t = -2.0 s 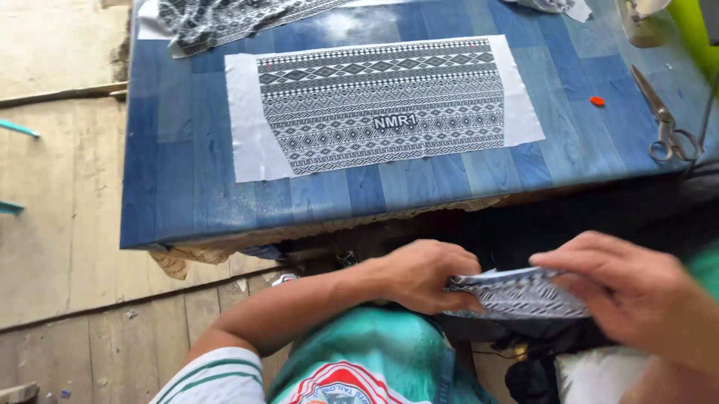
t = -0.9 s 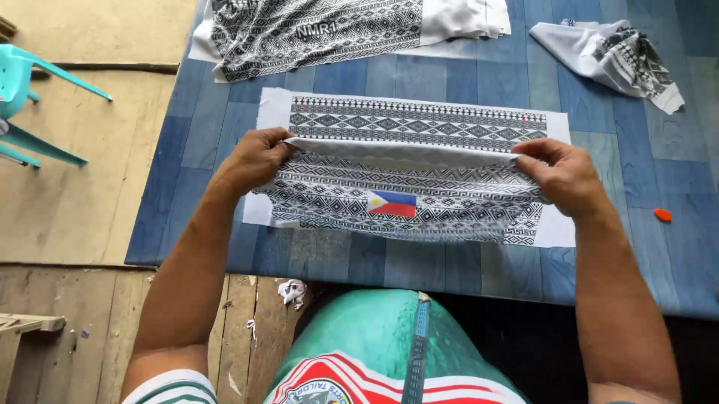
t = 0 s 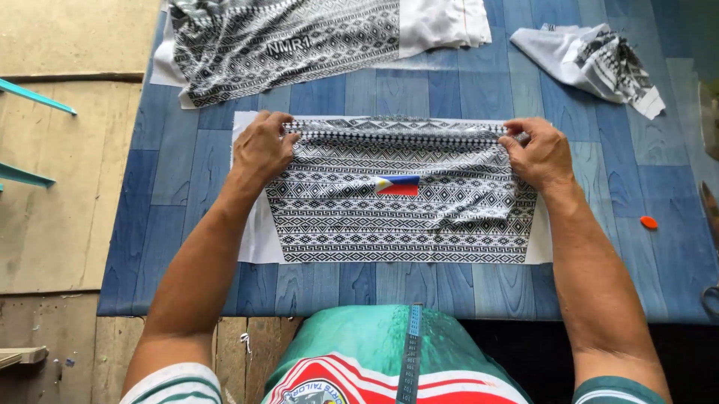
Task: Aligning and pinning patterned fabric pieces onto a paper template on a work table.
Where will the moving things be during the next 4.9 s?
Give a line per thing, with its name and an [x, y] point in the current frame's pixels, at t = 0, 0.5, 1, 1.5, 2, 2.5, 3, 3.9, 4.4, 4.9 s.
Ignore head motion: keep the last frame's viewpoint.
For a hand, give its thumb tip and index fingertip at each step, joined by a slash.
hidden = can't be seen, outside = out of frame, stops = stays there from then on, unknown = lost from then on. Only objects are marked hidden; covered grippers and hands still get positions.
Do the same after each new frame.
patterned fabric piece with Philippine flag: [399, 193] [399, 191] [393, 186] [394, 191] [398, 197] [399, 202] [412, 206] [399, 201] [402, 213] [405, 216]
left hand: [294, 134]/[293, 123] [298, 230]/[297, 218] [284, 220]/[288, 218] [278, 234]/[284, 234] [284, 238]/[289, 240] [282, 246]/[287, 241] [229, 240]/[230, 233] [275, 244]/[275, 245] [276, 252]/[274, 251] [274, 254]/[272, 255]
right hand: [500, 137]/[504, 126] [492, 223]/[492, 213] [497, 198]/[486, 196] [520, 220]/[511, 207] [524, 225]/[514, 218] [532, 241]/[528, 241] [518, 237]/[526, 239] [517, 238]/[521, 241] [521, 253]/[529, 255] [526, 254]/[531, 251]

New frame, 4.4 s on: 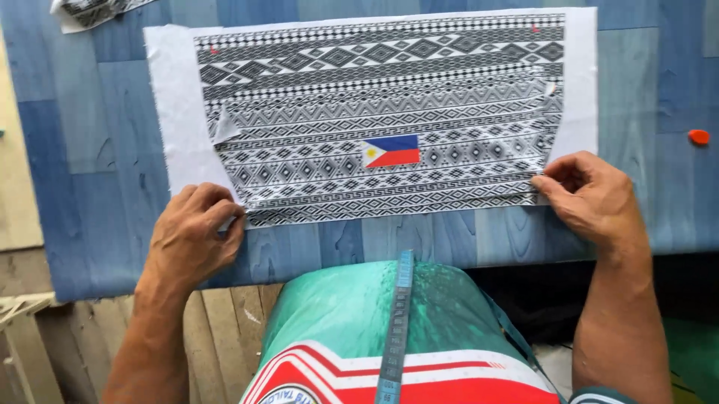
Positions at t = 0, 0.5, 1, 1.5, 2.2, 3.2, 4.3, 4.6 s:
patterned fabric piece with Philippine flag: [389, 146] [397, 146] [394, 146] [379, 145] [400, 142] [427, 149] [411, 153] [418, 150]
left hand: [241, 213]/[237, 213] [239, 215]/[236, 217] [228, 226]/[252, 213] [233, 226]/[251, 212] [499, 93]/[509, 89] [536, 74]/[566, 63] [523, 97]/[522, 93] [551, 96]/[546, 96]
right hand: [537, 178]/[545, 180] [540, 176]/[547, 171] [539, 179]/[542, 174] [539, 186]/[539, 178] [550, 191]/[548, 184] [557, 189]/[555, 187] stops

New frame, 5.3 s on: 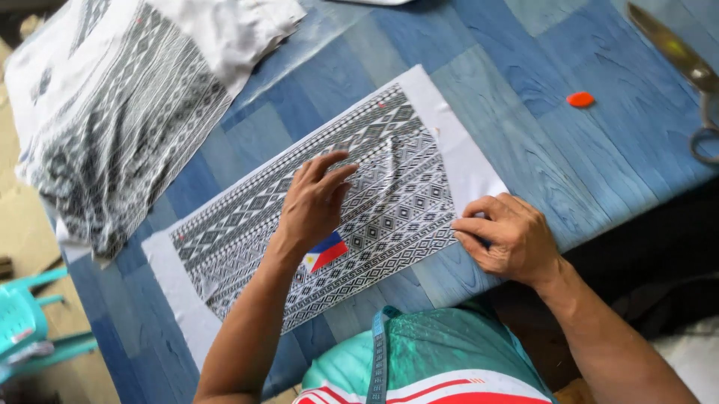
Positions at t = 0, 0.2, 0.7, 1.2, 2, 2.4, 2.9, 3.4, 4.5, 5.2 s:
patterned fabric piece with Philippine flag: [343, 232] [320, 242] [318, 248] [317, 247] [321, 246] [318, 248] [320, 247] [321, 245] [324, 241] [322, 248]
left hand: [346, 182]/[357, 168] [257, 248]/[255, 227] [183, 308]/[176, 295] [178, 298]/[165, 283] [189, 293]/[183, 295] [187, 294]/[180, 297] [184, 297]/[174, 290] [185, 296]/[182, 294] [173, 311]/[175, 300] [199, 308]/[191, 301]
right hand: [456, 228]/[456, 228] [457, 224]/[457, 216] [408, 201]/[409, 149] [407, 199]/[407, 146] [416, 149]/[411, 131] [416, 148]/[421, 141] [423, 144]/[420, 133] [420, 144]/[419, 136] [432, 135]/[423, 115] [441, 151]/[434, 144]

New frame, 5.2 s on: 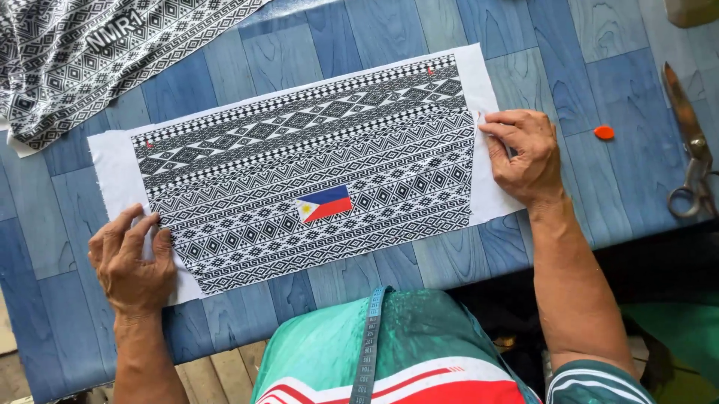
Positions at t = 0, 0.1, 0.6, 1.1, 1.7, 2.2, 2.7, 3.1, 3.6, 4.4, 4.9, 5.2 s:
patterned fabric piece with Philippine flag: [324, 199] [324, 199] [324, 199] [324, 199] [325, 197] [337, 185] [342, 181] [327, 193] [330, 191] [369, 190] [437, 171] [452, 171]
left hand: [162, 228]/[155, 217] [164, 228]/[155, 217] [168, 228]/[155, 216] [176, 228]/[156, 217] [169, 228]/[154, 214] [138, 229]/[125, 205] [151, 216]/[147, 201] [152, 203]/[146, 205] [155, 197]/[147, 199] [141, 201]/[140, 197] [151, 195]/[137, 183] [149, 192]/[140, 181]
right hand: [487, 133]/[482, 124] [488, 133]/[484, 123] [484, 140]/[485, 123] [484, 141]/[485, 125] [458, 207]/[458, 203] [464, 208]/[458, 203] [469, 211]/[467, 200] [460, 211]/[462, 206] [469, 212]/[470, 206] [529, 172]/[522, 174] [604, 143]/[587, 127] [571, 151]/[581, 144]

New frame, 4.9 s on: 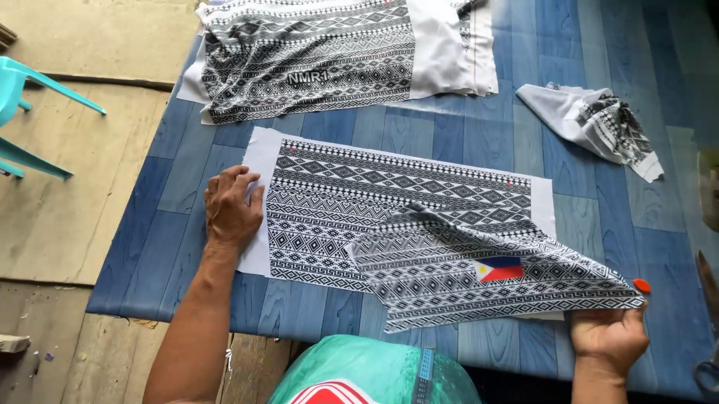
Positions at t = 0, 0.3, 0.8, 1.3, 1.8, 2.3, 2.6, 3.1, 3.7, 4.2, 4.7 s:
patterned fabric piece with Philippine flag: [483, 267] [494, 274] [481, 269] [480, 269] [476, 275] [471, 277] [473, 280] [474, 278] [478, 277] stops
left hand: [261, 190]/[256, 177] [261, 188]/[259, 177] [266, 187]/[261, 176] [264, 188]/[260, 177] [280, 196]/[270, 165] [285, 205]/[271, 167] [286, 205]/[273, 171] [274, 199]/[254, 161] [246, 174]/[253, 142] [238, 165]/[260, 137] [255, 190]/[263, 170]
right hand: [642, 297]/[628, 278] [608, 295]/[619, 292] [600, 283]/[587, 288] [599, 281]/[592, 284] [594, 283]/[585, 285] [588, 287]/[580, 287] [588, 286]/[580, 287] [591, 287]/[584, 289] [597, 286]/[588, 286] [604, 284]/[595, 288] [602, 284]/[595, 288]

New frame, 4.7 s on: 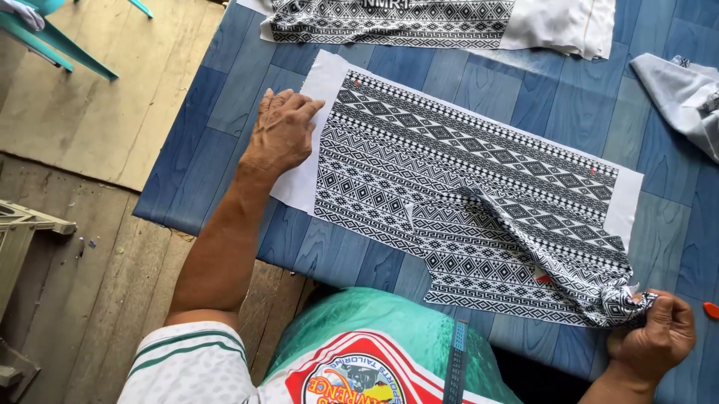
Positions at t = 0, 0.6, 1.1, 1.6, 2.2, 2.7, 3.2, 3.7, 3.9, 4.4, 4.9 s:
patterned fabric piece with Philippine flag: [526, 260] [523, 257] [508, 263] [509, 262] [522, 269] [518, 281] outside outside outside stops
white-edged patterned NMR1 fabric panel: [449, 174] [449, 174] [449, 174] [449, 174] [449, 174] [449, 174] [449, 174] [402, 190] [411, 191] [413, 185] [408, 183]
left hand: [311, 122]/[321, 102] [302, 129]/[312, 115] [380, 222]/[395, 187] [444, 300]/[462, 289] [457, 279]/[463, 279] [493, 307]/[494, 311] [409, 249]/[420, 210] [335, 175]/[333, 154] [383, 191]/[377, 145] [390, 187]/[382, 147] [383, 185]/[377, 147]
right hand: [665, 296]/[654, 297] [662, 293]/[651, 295] [647, 296]/[635, 293] [651, 299]/[639, 298] [649, 298]/[634, 296] [522, 312]/[533, 281] outside outside [688, 229]/outside [534, 206]/[545, 186] [685, 218]/outside

